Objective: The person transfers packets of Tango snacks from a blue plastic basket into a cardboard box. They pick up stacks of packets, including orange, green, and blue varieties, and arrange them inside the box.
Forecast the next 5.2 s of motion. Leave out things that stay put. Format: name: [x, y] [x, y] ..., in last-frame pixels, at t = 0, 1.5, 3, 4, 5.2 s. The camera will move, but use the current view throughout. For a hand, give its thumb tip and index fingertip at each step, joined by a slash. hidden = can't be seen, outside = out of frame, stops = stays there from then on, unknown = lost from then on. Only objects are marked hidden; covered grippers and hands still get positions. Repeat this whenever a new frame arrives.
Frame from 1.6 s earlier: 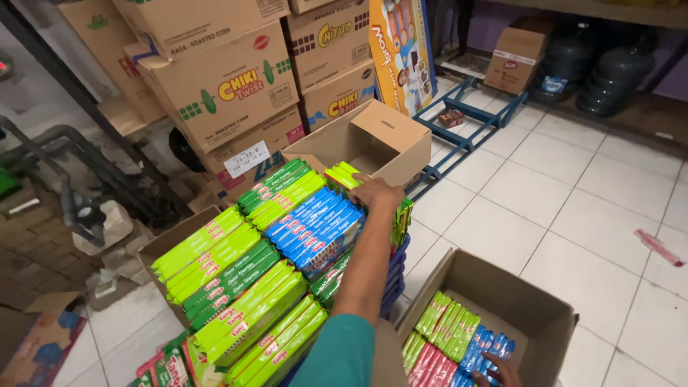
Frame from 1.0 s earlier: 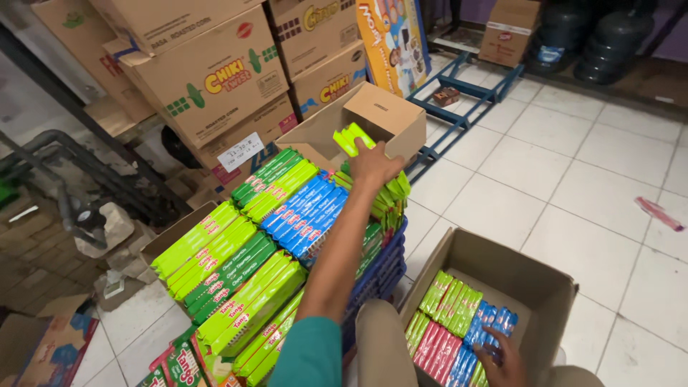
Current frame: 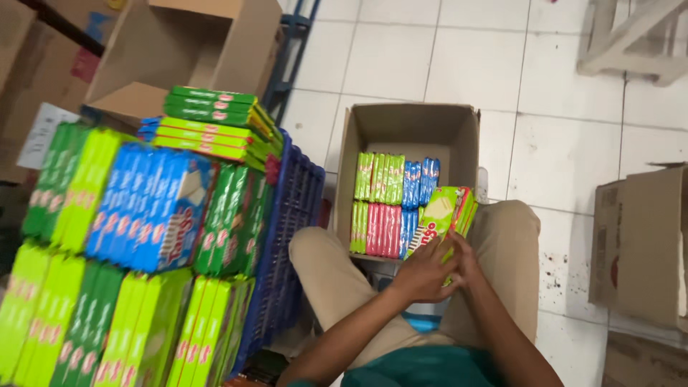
stack of lime green Tango packets: [444, 218] [453, 170] [450, 179] stops
stack of blue Tango packets: [167, 210] hidden hidden [198, 192] [215, 172]
left hand: [461, 284]/[463, 257] [404, 249]/[401, 239] [406, 225]/[404, 219] [229, 212]/[168, 199] [222, 213]/[191, 186]
right hand: [447, 229]/[437, 232] [441, 179]/[458, 167] [417, 201]/[430, 194] [372, 286]/[363, 267] [401, 273]/[397, 255]

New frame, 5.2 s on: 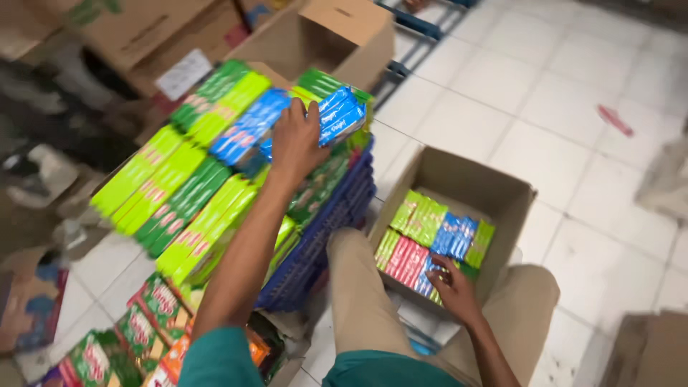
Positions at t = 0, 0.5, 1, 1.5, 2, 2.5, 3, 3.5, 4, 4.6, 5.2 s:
stack of blue Tango packets: [326, 120] [427, 240] [452, 216] [442, 195] stops
stack of long lime green Tango packets: [209, 228] [209, 228] [209, 228] [209, 228] [209, 228] [209, 228] [209, 228] [209, 228] [209, 228] [233, 214] [311, 215]
left hand: [320, 149]/[314, 115] [448, 240]/[456, 234] [421, 214]/[425, 203] [412, 239]/[400, 213] [416, 246]/[398, 218] [415, 242]/[398, 214] [418, 235]/[401, 212] [399, 216]/[414, 205] [289, 229]/[269, 220] [254, 230]/[229, 195] [315, 232]/[277, 192]
right hand: [431, 276]/[431, 262] [442, 266]/[466, 215] [459, 230]/[467, 200] [442, 197]/[448, 179] [429, 194]/[433, 181] [443, 190]/[460, 186] [441, 206]/[451, 196] [412, 244]/[412, 237] [354, 314]/[349, 296] [354, 317]/[348, 297] [379, 280]/[381, 249]

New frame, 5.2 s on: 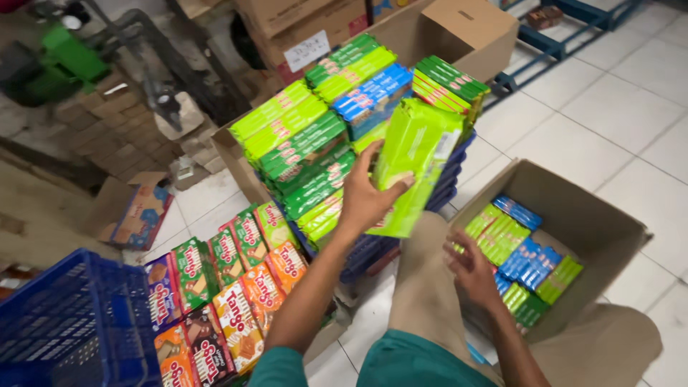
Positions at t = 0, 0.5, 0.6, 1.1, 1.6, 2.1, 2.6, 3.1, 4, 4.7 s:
stack of long lime green Tango packets: [414, 167] [473, 193] [482, 210] [520, 243] [551, 230] [571, 214] [566, 215] stops
stack of blue Tango packets: [372, 98] [372, 98] [372, 98] [372, 98] [372, 98] [372, 98] [372, 98] [372, 98] [372, 98] [391, 89]
left hand: [413, 185]/[383, 142] [474, 203]/[450, 163] [492, 216]/[465, 180] [537, 250]/[507, 238] [530, 257]/[524, 234] [521, 263]/[514, 254] [511, 269]/[508, 261] [510, 267]/[507, 261] [470, 179]/[473, 177] [393, 113]/[383, 80]
right hand: [449, 263]/[458, 234] [487, 230]/[500, 205] [498, 235]/[511, 212] [500, 266]/[545, 245] [537, 248]/[563, 226] [571, 220]/[587, 213] [567, 215]/[574, 211] [556, 233]/[572, 233] [464, 251]/[456, 249] [444, 289]/[442, 278]

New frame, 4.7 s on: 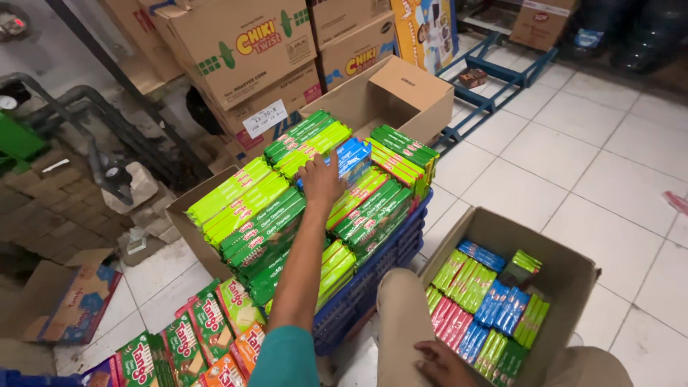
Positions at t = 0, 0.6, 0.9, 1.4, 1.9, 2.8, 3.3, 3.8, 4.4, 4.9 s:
stack of blue Tango packets: [342, 161] [500, 213] [536, 284] [557, 290] [550, 274] [547, 279] stops
stack of dark green Tango packets: [262, 227] [262, 227] [262, 227] [262, 227] [262, 227] [262, 227] [262, 227] [262, 227] [277, 219] [309, 215]
left hand: [347, 183]/[334, 153] [471, 248]/[470, 203] [508, 313]/[512, 274] [492, 324]/[500, 301] [480, 328]/[485, 310] [481, 318]/[484, 310] [457, 323]/[457, 316] [308, 273]/[299, 260] [291, 233]/[283, 210] [314, 242]/[303, 209]
right hand: [419, 365]/[416, 350] [526, 294]/[548, 265] [549, 299]/[568, 272] [544, 298]/[572, 293] [538, 270]/[559, 272] [532, 280]/[545, 280] [469, 280]/[473, 282] [387, 331]/[379, 334] [379, 344]/[372, 339] [392, 347]/[387, 336]

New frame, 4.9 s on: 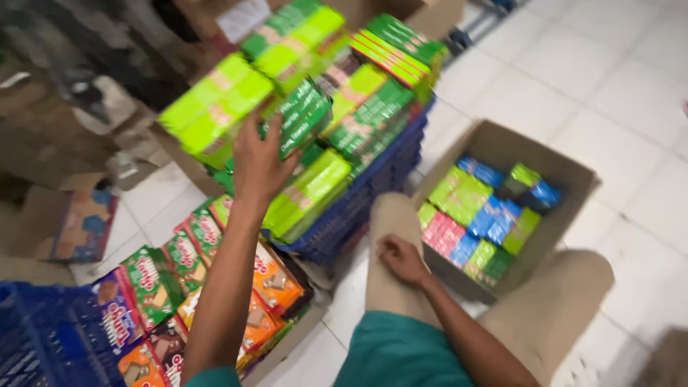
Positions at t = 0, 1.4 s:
stack of dark green Tango packets: [288, 124] [436, 201]
left hand: [298, 156]/[281, 117] [404, 218]/[413, 210]
right hand: [384, 258]/[380, 248] [429, 203]/[454, 208]

